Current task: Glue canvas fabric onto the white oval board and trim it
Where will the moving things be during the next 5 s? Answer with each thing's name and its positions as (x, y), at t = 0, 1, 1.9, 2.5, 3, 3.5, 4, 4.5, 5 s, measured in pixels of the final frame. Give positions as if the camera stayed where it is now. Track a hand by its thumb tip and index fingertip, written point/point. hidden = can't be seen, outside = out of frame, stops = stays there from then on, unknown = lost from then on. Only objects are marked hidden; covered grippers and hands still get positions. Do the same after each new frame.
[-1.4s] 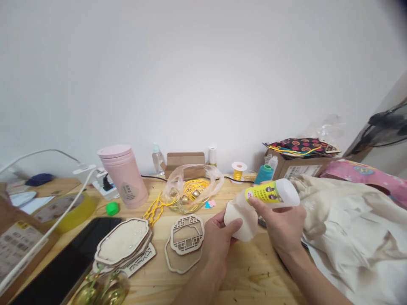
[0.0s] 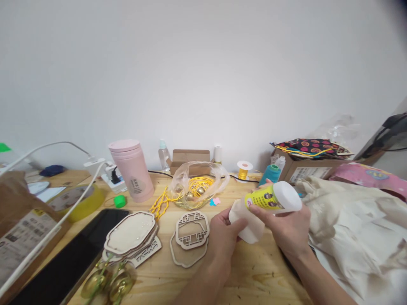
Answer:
white oval board: (247, 222) (249, 222) (239, 219) (242, 221) (243, 222) (240, 219) (239, 218) (237, 217) (234, 215)
glue bottle with yellow label: (272, 198) (273, 196) (294, 192) (282, 198) (283, 195) (284, 195) (279, 198) (285, 193) (282, 193)
left hand: (251, 220)/(247, 206) (253, 219)/(248, 207) (243, 214)/(235, 203) (247, 215)/(242, 209) (247, 216)/(242, 210) (243, 214)/(239, 207) (243, 213)/(238, 206) (241, 210)/(234, 203) (238, 208)/(230, 200)
right hand: (250, 204)/(259, 192) (253, 200)/(260, 194) (272, 190)/(281, 182) (259, 198)/(270, 188) (261, 197)/(270, 191) (258, 196)/(268, 190) (257, 198)/(268, 187) (262, 193)/(271, 189) (261, 194)/(270, 192)

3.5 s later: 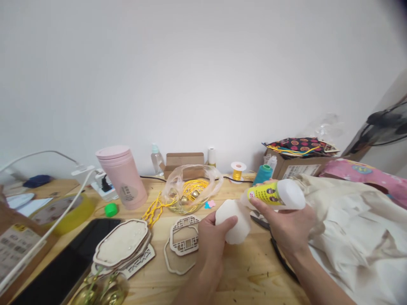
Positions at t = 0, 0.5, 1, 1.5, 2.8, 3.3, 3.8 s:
white oval board: (233, 221) (232, 221) (231, 219) (228, 217) (224, 216) (222, 216) (220, 214)
left hand: (236, 216)/(232, 209) (236, 215)/(232, 208) (234, 212)/(228, 205) (231, 210)/(223, 202) (226, 208)/(219, 200) (225, 206)/(217, 199) (222, 205)/(214, 198)

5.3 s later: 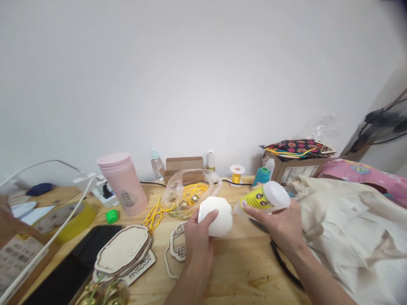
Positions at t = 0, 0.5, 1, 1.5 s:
glue bottle with yellow label: (263, 199) (271, 194) (282, 190) (272, 198)
left hand: (218, 208)/(210, 201) (210, 205)/(205, 197) (217, 207)/(209, 198) (220, 207)/(211, 200)
right hand: (245, 205)/(251, 199) (259, 195)/(262, 188) (267, 188)/(272, 184) (252, 198)/(261, 191)

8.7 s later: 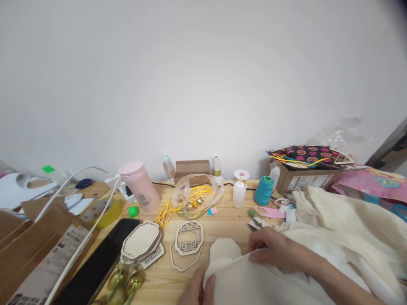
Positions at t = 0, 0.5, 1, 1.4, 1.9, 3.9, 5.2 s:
white canvas fabric: (289, 275) (289, 272) (300, 263) (295, 259) (294, 257) (296, 265) (287, 254)
right hand: (255, 256)/(253, 257) (253, 245)/(251, 248) (244, 239)/(243, 244) (243, 234)/(243, 239) (243, 233)/(243, 238) unknown

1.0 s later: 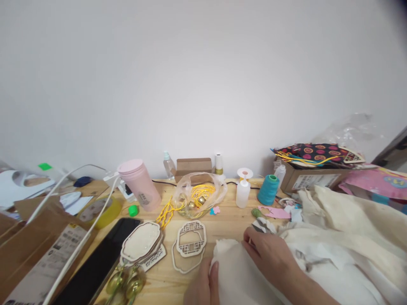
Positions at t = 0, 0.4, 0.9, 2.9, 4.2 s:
white canvas fabric: (308, 266) (304, 261) (302, 259) (305, 268) (296, 256)
left hand: (210, 263)/(214, 258) (208, 256)/(211, 254) (208, 253)/(210, 253) (237, 284)/(241, 248) (236, 281)/(249, 263)

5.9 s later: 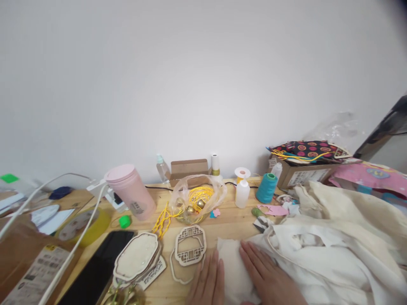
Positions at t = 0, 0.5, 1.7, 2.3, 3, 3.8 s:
white canvas fabric: (305, 263) (306, 263) (315, 269) (312, 267) (310, 264) (326, 265)
left hand: (224, 289)/(224, 265) (231, 300)/(232, 273) (245, 289)/(248, 265) (229, 278)/(234, 252) (234, 282)/(237, 254) (239, 286)/(251, 267)
right hand: (243, 301)/(239, 248) (248, 301)/(238, 252) outside/(228, 258) (241, 284)/(238, 248) (247, 276)/(241, 249) (260, 239)/(250, 235)

